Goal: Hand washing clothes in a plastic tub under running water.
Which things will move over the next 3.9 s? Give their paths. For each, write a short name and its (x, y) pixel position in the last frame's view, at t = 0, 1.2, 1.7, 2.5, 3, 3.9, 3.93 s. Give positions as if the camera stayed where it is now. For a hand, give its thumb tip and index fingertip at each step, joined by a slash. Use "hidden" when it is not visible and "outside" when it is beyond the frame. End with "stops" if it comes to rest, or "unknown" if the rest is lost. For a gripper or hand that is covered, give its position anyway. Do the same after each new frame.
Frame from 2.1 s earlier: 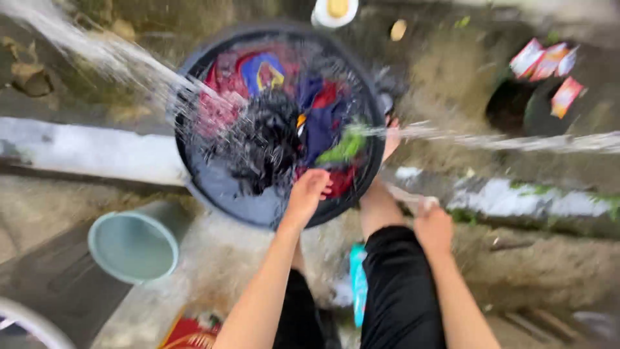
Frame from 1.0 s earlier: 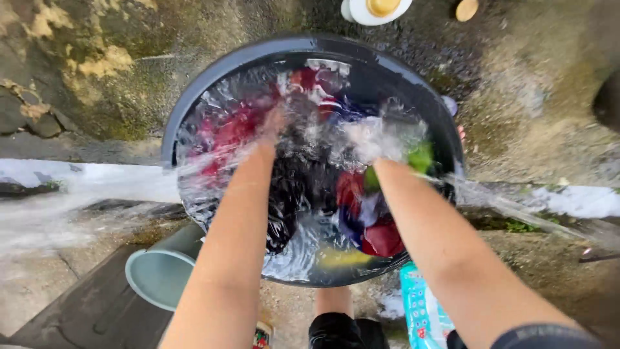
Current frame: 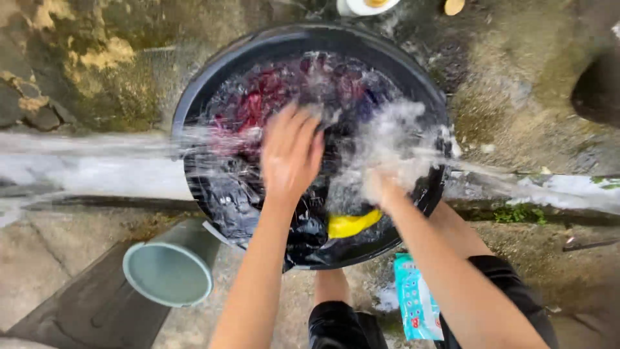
bunch of wet clothes: (312, 155) (312, 137) (309, 148) (296, 141) (299, 144) (295, 134) (294, 132)
white sock: (380, 165) (381, 149) (383, 143) (380, 153) (379, 158) hidden hidden
left hand: (318, 128)/(308, 109) (273, 187)/(256, 191) (261, 203)/(255, 209) (248, 102)/(233, 91) (265, 172)/(258, 145) (280, 116)/(267, 77) (275, 109)/(265, 70)
right hand: (368, 171)/(374, 170) (342, 185)/(348, 177) (425, 125)/(416, 141) (332, 125)/(350, 107) (322, 203)/(355, 169) (314, 131)/(334, 91) (315, 126)/(335, 86)

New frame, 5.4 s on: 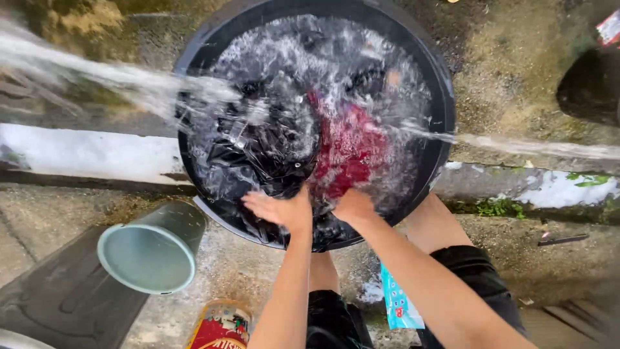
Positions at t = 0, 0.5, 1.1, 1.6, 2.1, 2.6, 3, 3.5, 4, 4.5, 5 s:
bunch of wet clothes: (305, 141) (305, 142) (296, 130) (316, 145) (323, 138) (322, 149) (307, 145) (316, 158) (306, 136) (312, 157) (294, 158)
left hand: (300, 177)/(254, 183) (277, 189)/(267, 185) (263, 46)/(251, 30) (310, 208)/(297, 186) (327, 194)/(320, 175) (341, 109)/(313, 76) (306, 74)/(296, 68) (361, 212)/(353, 197) (374, 158)/(375, 150) (286, 101)/(266, 72) (291, 125)/(280, 113)
right hand: (335, 210)/(348, 203) (347, 197)/(350, 197) (334, 103)/(347, 72) (362, 194)/(362, 161) (351, 183)/(355, 166) (333, 96)/(368, 91) (349, 106)/(364, 96) (386, 193)/(383, 180) (368, 148)/(379, 133) (321, 119)/(355, 95) (340, 154)/(357, 134)

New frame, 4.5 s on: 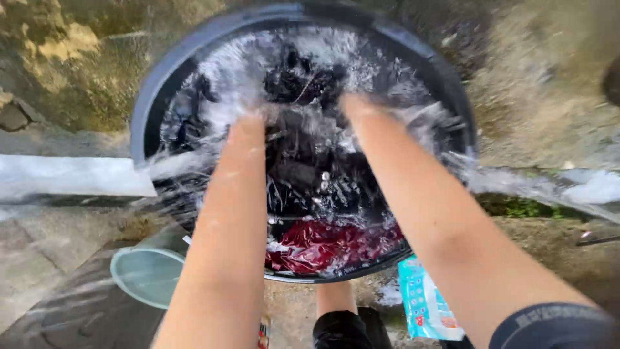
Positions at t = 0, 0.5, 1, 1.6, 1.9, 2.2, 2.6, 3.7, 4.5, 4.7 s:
bunch of wet clothes: (305, 165) (281, 170) (296, 170) (287, 172) (309, 163) (307, 163) (298, 181) (286, 164) (291, 167) (301, 161)
left hand: (277, 107)/(255, 78) (275, 135)/(265, 123) (304, 221)/(303, 214) (278, 196)/(241, 167) (300, 114)/(256, 75) (250, 65)/(239, 63) (293, 189)/(269, 170) (287, 209)/(251, 132) (286, 185)/(261, 176) (306, 242)/(284, 232)
right hand: (307, 126)/(343, 98) (328, 163)/(346, 140) (333, 236)/(338, 229) (321, 178)/(338, 157) (286, 87)/(314, 76) (310, 94)/(324, 86) (341, 174)/(357, 169) (315, 151)/(365, 116) (345, 161)/(365, 139) (380, 242)/(374, 216)

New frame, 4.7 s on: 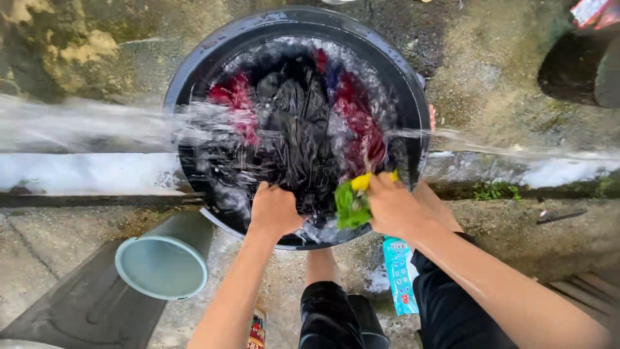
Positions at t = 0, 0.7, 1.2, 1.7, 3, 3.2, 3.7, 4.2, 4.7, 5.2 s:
bunch of wet clothes: (300, 141) (319, 134) (301, 172) (302, 165) (319, 164) (302, 162) (311, 170) (312, 168) (309, 165) (303, 159)
left hand: (306, 218)/(285, 209) (349, 187)/(338, 171) (285, 95)/(278, 70) (302, 153)/(276, 149) (313, 134)/(274, 90) (284, 92)/(263, 82) (320, 177)/(301, 158) (326, 208)/(323, 204) (309, 141)/(286, 117) (282, 89)/(272, 101)
right hand: (376, 214)/(370, 191) (344, 212)/(342, 199) (323, 121)/(344, 123) (365, 151)/(371, 138) (337, 130)/(368, 87) (333, 117)/(349, 84) (344, 174)/(360, 157) (361, 204)/(357, 202) (343, 164)/(357, 130) (314, 116)/(326, 91)

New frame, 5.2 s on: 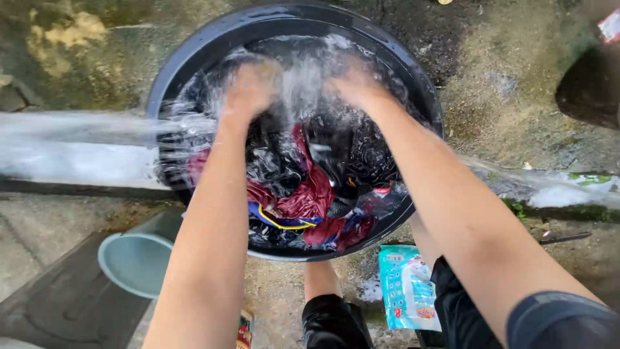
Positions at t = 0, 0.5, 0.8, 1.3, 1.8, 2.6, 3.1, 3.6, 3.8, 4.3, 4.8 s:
black plastic tub: (294, 131) (294, 131) (294, 131) (294, 131) (294, 131) (294, 131) (294, 131) (294, 131) (294, 131) (307, 133) (299, 155)
bunch of wet clothes: (300, 160) (310, 169) (306, 176) (304, 180) (304, 180) (304, 180) (294, 147) (299, 160) (282, 175) stops
left hand: (282, 84)/(270, 96) (304, 214)/(290, 198) (301, 167)/(288, 163) (256, 116)/(273, 111) unknown
right hand: (316, 115)/(330, 88) (346, 242)/(358, 212) (346, 211)/(351, 204) (372, 194)/(363, 181) (463, 147)/(464, 138) (435, 159)/(448, 157) (318, 183)/(313, 118) (342, 119)/(344, 96) (365, 133)/(367, 119) (386, 199)/(393, 189) (372, 225)/(384, 208)

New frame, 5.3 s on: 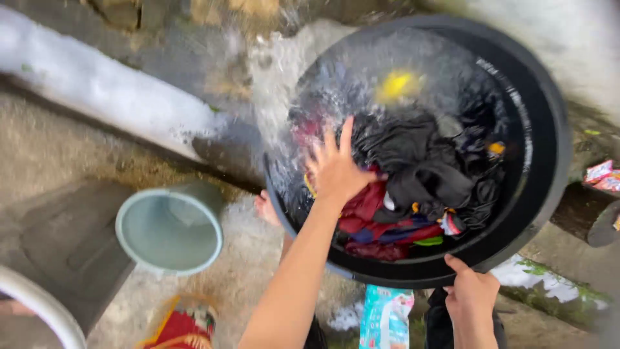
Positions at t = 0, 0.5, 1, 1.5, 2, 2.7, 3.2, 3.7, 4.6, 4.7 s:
black plastic tub: (417, 152) (400, 143) (392, 154) (374, 161) (358, 167) (354, 168) (367, 165) (371, 156) (364, 163) (359, 165)
bunch of wet clothes: (402, 174) (401, 153) (391, 153) (385, 144) (351, 153) (336, 154) (354, 137) (355, 128) (336, 178) (336, 178)
left hand: (386, 173)/(350, 113) (332, 118)/(326, 92) (316, 103)/(314, 88) (313, 103)/(311, 89) (300, 107)/(299, 94) (347, 171)/(335, 109) (345, 140)/(344, 95) (343, 125)/(346, 90) (347, 202)/(337, 183) (360, 269)/(351, 252)
right hand: (449, 257)/(456, 260) (429, 259)/(437, 256) (437, 249)/(509, 240) (456, 233)/(517, 175) (457, 219)/(495, 160) (474, 218)/(519, 154) (482, 227)/(544, 154) (493, 231)/(556, 152) (496, 191)/(546, 117) (500, 179)/(546, 109)

